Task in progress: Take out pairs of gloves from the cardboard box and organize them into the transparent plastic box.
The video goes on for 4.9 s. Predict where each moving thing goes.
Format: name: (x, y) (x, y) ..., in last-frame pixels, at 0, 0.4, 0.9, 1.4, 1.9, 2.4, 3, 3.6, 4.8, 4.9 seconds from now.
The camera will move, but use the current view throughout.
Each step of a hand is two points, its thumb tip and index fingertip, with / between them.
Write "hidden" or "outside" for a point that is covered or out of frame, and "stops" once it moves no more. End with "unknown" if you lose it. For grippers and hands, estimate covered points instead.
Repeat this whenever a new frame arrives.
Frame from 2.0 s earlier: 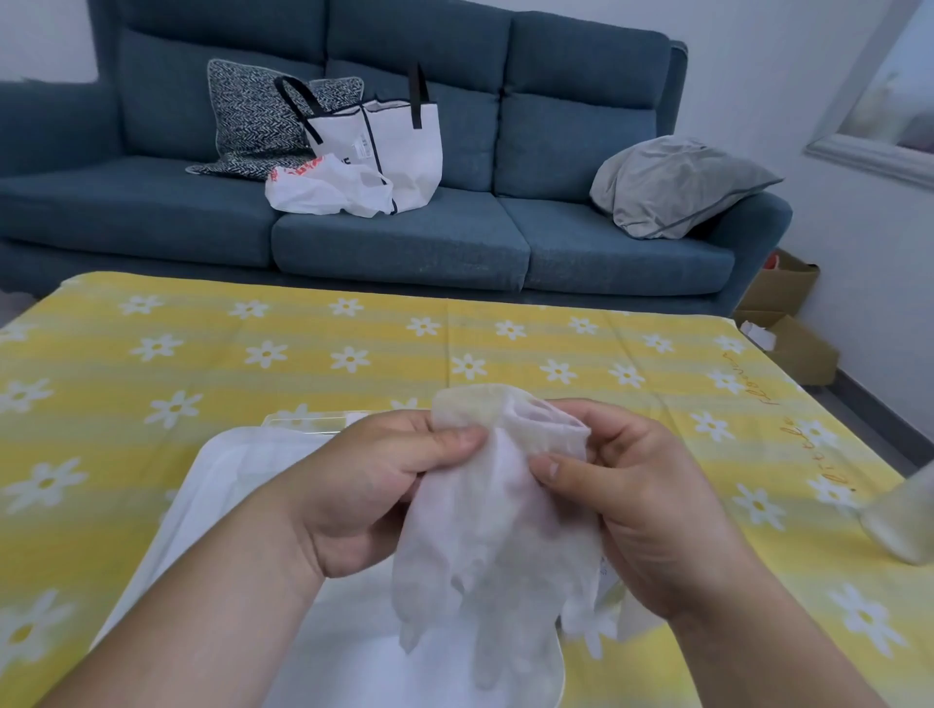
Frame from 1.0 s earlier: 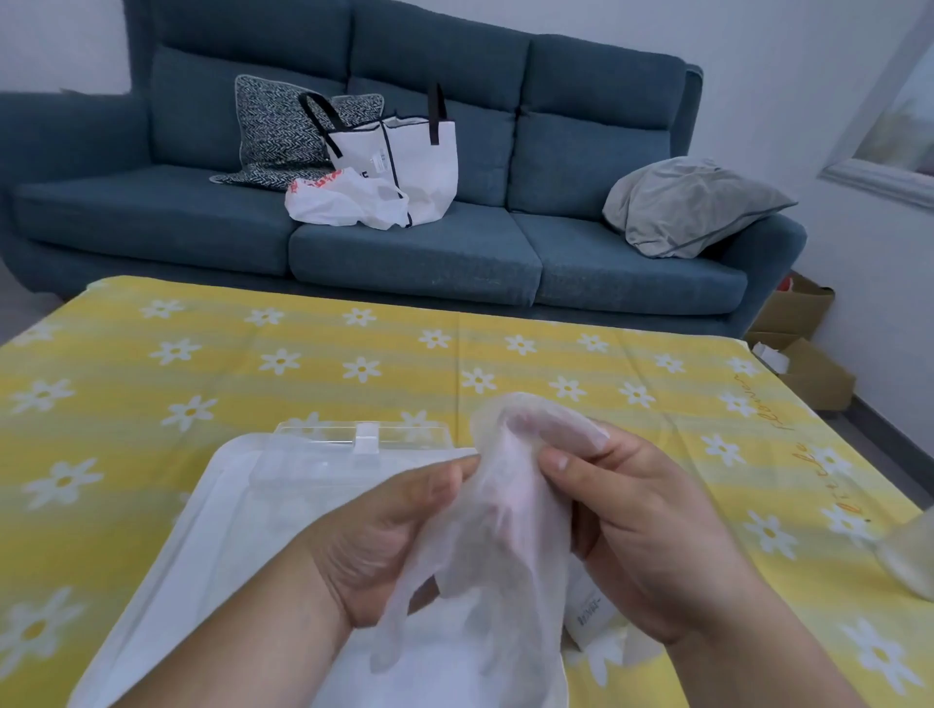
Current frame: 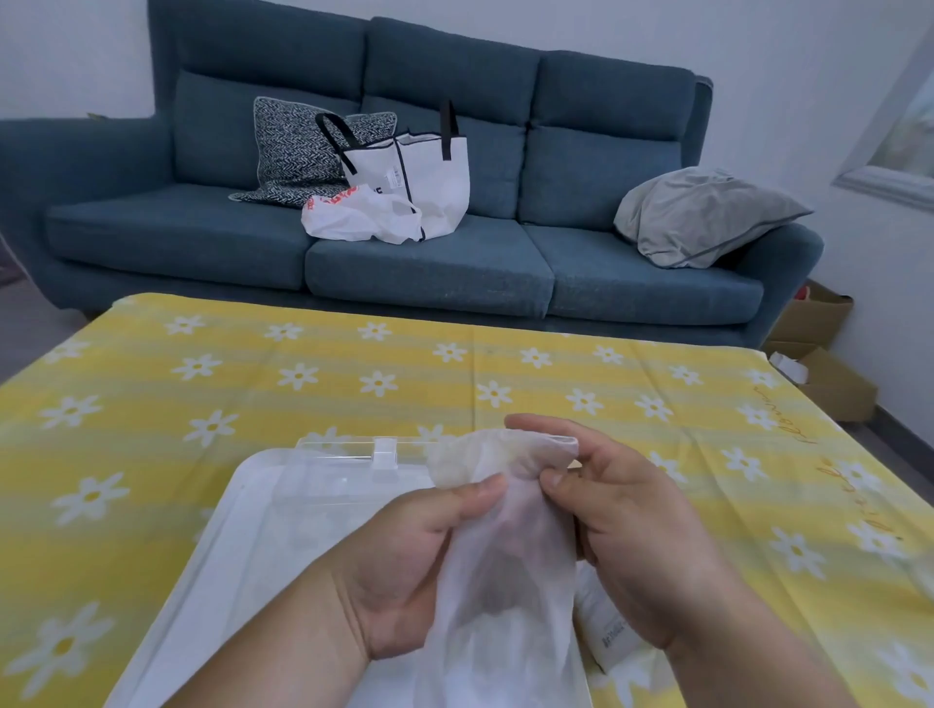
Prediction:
translucent white glove: (504, 562) (474, 526) (472, 508) (487, 544) (452, 508) (469, 531) (461, 520) (457, 495) (484, 567) (477, 584)
translucent white glove: hidden hidden (634, 531) (675, 407) (520, 499) (534, 516) (534, 512) (602, 505) (496, 564) (489, 581)
left hand: (519, 484)/(566, 472) (471, 444)/(495, 444) (469, 424)/(504, 420) (481, 449)/(500, 464) (496, 437)/(516, 448) (504, 450)/(525, 448) (485, 429)/(515, 421) (410, 391)/(486, 392) (509, 469)/(551, 464) (505, 471)/(546, 446)
right hand: (538, 475)/(502, 430) (672, 492)/(648, 473) (646, 501)/(640, 529) (717, 427)/(714, 393) (573, 549)/(556, 542) (579, 457)/(584, 461) (583, 474)/(553, 453) (625, 454)/(587, 404) (543, 455)/(538, 399) (527, 485)/(507, 395)

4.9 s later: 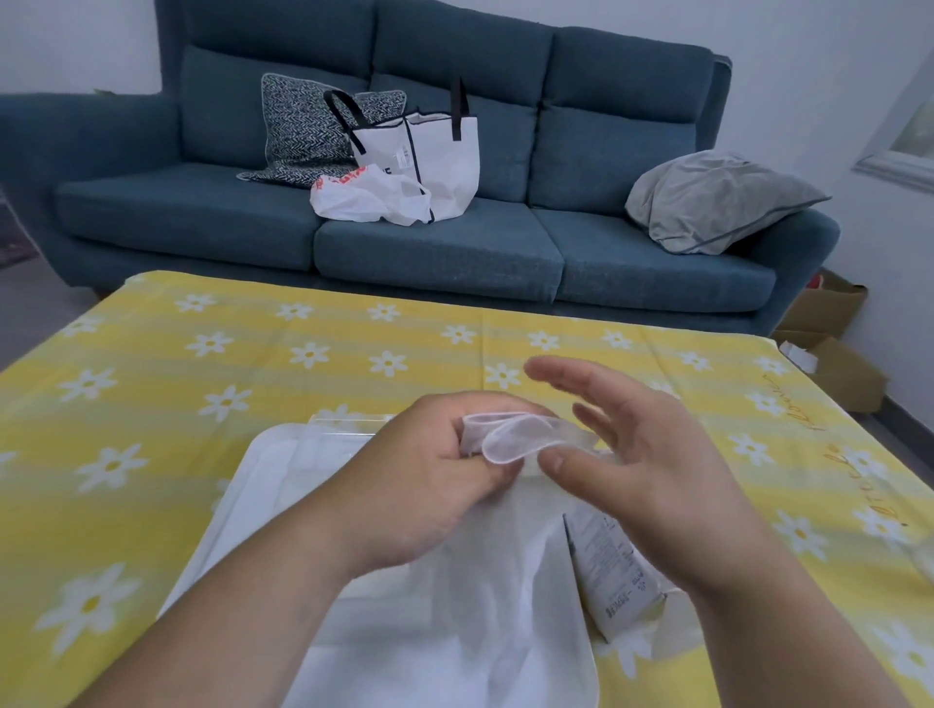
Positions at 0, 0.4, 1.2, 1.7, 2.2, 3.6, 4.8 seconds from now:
translucent white glove: (493, 547) (468, 521) (361, 527) (368, 530) (379, 550) (359, 541) (359, 541)
translucent white glove: (505, 545) (482, 523) (376, 522) (375, 530) (385, 549) (366, 541) (366, 541)
left hand: (518, 444)/(559, 421) (484, 526)/(501, 429) (341, 492)/(335, 486) (337, 521)/(356, 497) (355, 559)/(359, 530) (556, 508)/(557, 519) (551, 506)/(554, 510)
right hand: (541, 458)/(522, 370) (494, 426)/(475, 431) (485, 520)/(491, 514) (419, 499)/(402, 485) (398, 537)/(393, 509) (666, 528)/(658, 541) (679, 502)/(663, 509)

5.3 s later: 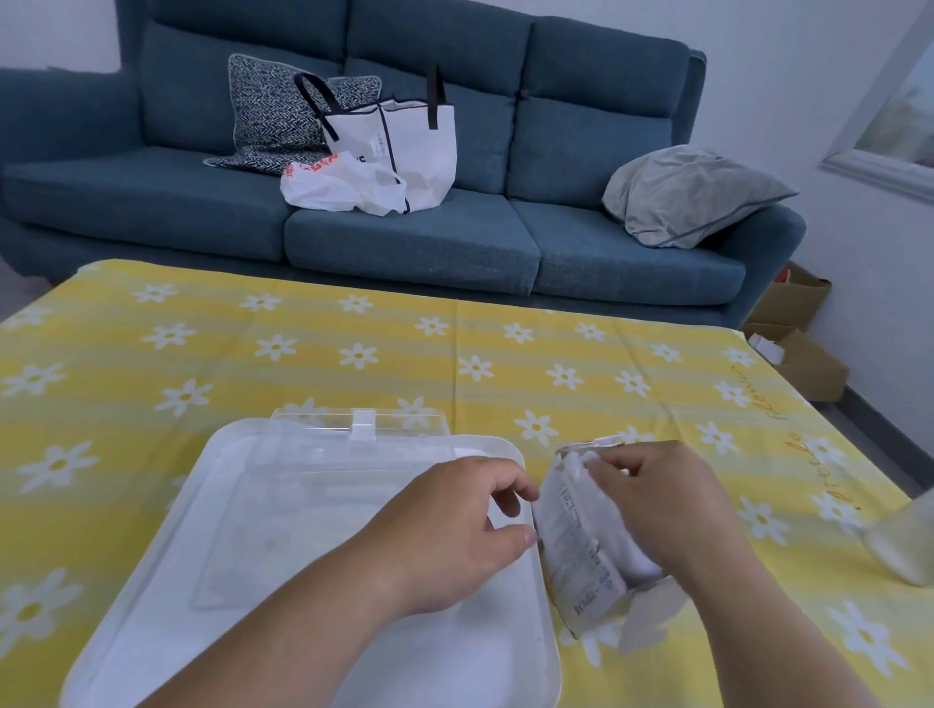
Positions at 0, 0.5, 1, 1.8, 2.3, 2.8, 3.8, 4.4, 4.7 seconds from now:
translucent white glove: (601, 504) (634, 427) (473, 429) (541, 474) (530, 485) (496, 507) (461, 451) (481, 459) (487, 508)
translucent white glove: hidden hidden hidden hidden hidden hidden (654, 473) (602, 499) (542, 539)
left hand: (540, 522)/(546, 496) (540, 502)/(547, 483) (477, 392)/(507, 416) (456, 544)/(563, 448) (427, 367)/(494, 424) (454, 407)/(496, 422) (435, 382)/(466, 388) (490, 396)/(508, 412) (550, 475)/(554, 430)
right hand: (597, 460)/(602, 491) (742, 370)/(704, 373) (549, 507)/(537, 527) (597, 410)/(557, 407) (578, 423)/(526, 383) (558, 454)/(536, 405) (714, 391)/(703, 403) (606, 395)/(576, 428) (572, 399)/(548, 414)

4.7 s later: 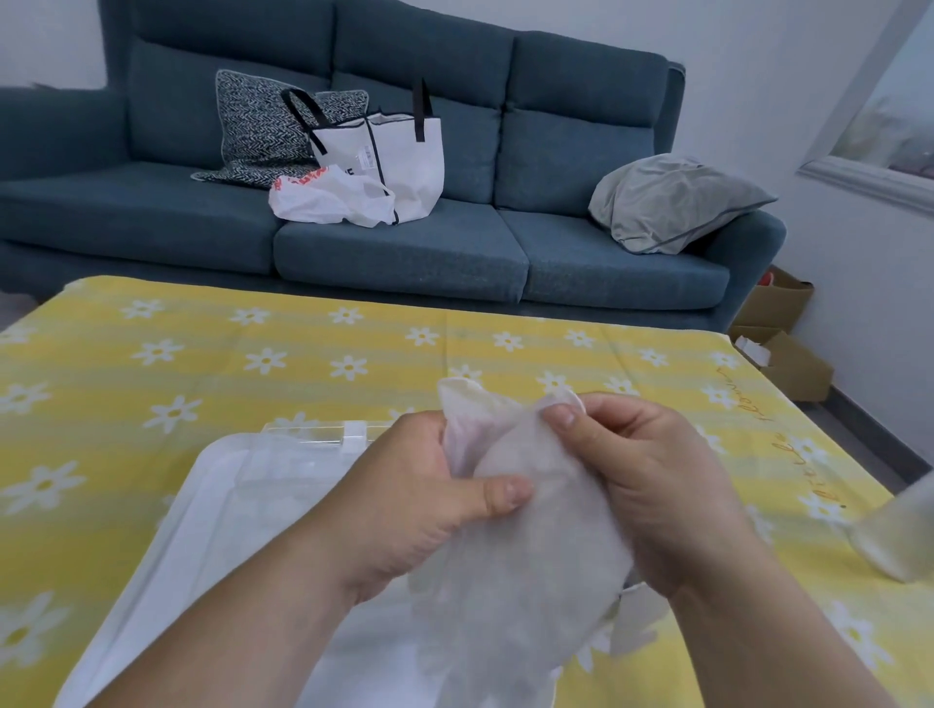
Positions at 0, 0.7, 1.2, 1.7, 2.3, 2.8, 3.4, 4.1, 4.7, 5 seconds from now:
translucent white glove: (474, 518) (428, 482) (427, 458) (467, 543) (477, 510) (468, 548) (439, 480) (305, 531) (338, 544) (333, 557)
translucent white glove: (528, 547) (464, 467) (577, 448) (484, 535) (492, 502) (480, 548) (454, 479) (317, 530) (346, 543) (338, 557)
left hand: (535, 484)/(539, 439) (448, 405)/(453, 374) (373, 370)/(439, 370) (418, 376)/(536, 427) (474, 448)/(510, 445) (506, 472)/(522, 485) (416, 492)/(432, 504) (264, 465)/(255, 448) (322, 554)/(341, 544) (310, 559)/(318, 563)
right hand: (554, 409)/(532, 424) (504, 466)/(514, 446) (632, 371)/(592, 369) (534, 401)/(516, 418) (526, 407)/(518, 424) (463, 483)/(450, 417) (521, 328)/(525, 345) (447, 491)/(440, 476) (423, 472)/(409, 453) (364, 563)/(380, 589)

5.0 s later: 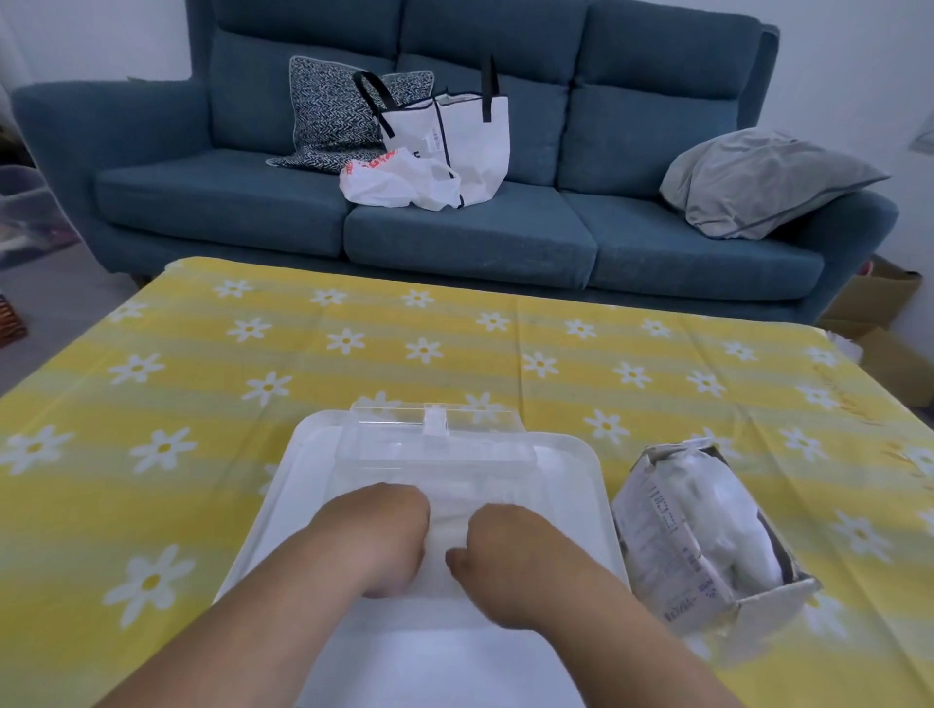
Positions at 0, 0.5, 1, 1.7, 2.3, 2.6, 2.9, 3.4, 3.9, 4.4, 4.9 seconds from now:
translucent white glove: (445, 537) (519, 562) (519, 562) (519, 562) (519, 562) hidden hidden hidden hidden hidden hidden
translucent white glove: (450, 537) (527, 563) (527, 563) (527, 563) (527, 563) hidden hidden hidden hidden hidden hidden
translucent white glove: hidden hidden (720, 506) (648, 492) (649, 448) (606, 493) (640, 491) (629, 526) (612, 481) (578, 462) (592, 456)
left hand: (407, 535)/(411, 540) (436, 539)/(451, 515) (551, 447)/(566, 461) (627, 443)/(646, 453) (612, 408)/(645, 404) (581, 467)/(583, 470) (534, 468)/(558, 464) (671, 471)/(662, 463) (651, 468)/(639, 417) (584, 400)/(616, 400) (588, 390)/(620, 380)
right hand: (464, 544)/(479, 571) (599, 442)/(581, 461) (747, 463)/(753, 489) (708, 414)/(683, 442) (695, 432)/(705, 444) (706, 404)/(714, 417) (722, 385)/(734, 394) (707, 428)/(694, 379) (684, 418)/(636, 410) (748, 430)/(730, 434) (731, 487)/(701, 469)

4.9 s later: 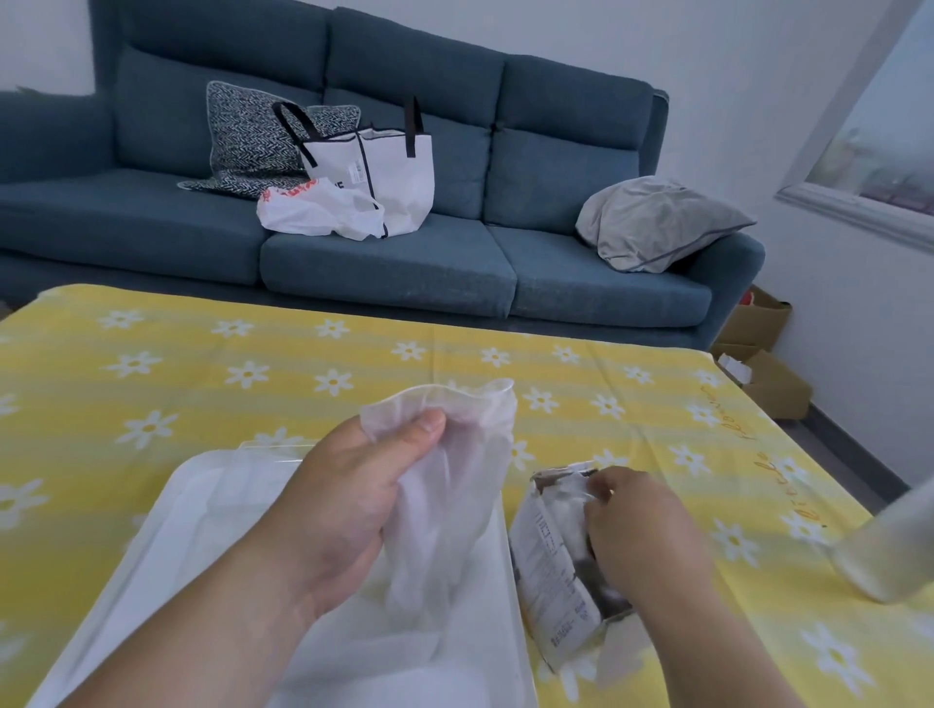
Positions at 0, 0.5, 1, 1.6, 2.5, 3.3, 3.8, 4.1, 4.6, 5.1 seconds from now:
translucent white glove: (445, 489) (446, 488) (453, 494) (453, 502) (436, 503) (361, 464) (402, 543) (404, 549) (405, 555) (390, 545)
translucent white glove: (572, 518) (586, 516) (610, 515) (618, 507) (622, 401) (494, 470) (422, 537) (422, 543) (418, 554) (402, 540)
left hand: (441, 424)/(475, 412) (441, 417)/(476, 407) (441, 424)/(476, 420) (436, 431)/(475, 421) (412, 420)/(455, 408) (318, 378)/(391, 372) (357, 381)/(466, 429) (432, 488)/(474, 440) (417, 484)/(459, 442) (408, 468)/(444, 421)
right hand: (607, 507)/(584, 490) (627, 493)/(614, 511) (659, 431)/(635, 452) (681, 445)/(660, 473) (679, 355)/(692, 279) (545, 394)/(509, 337) (463, 423)/(423, 374) (450, 436)/(408, 383) (437, 460)/(409, 416) (401, 494)/(377, 385)

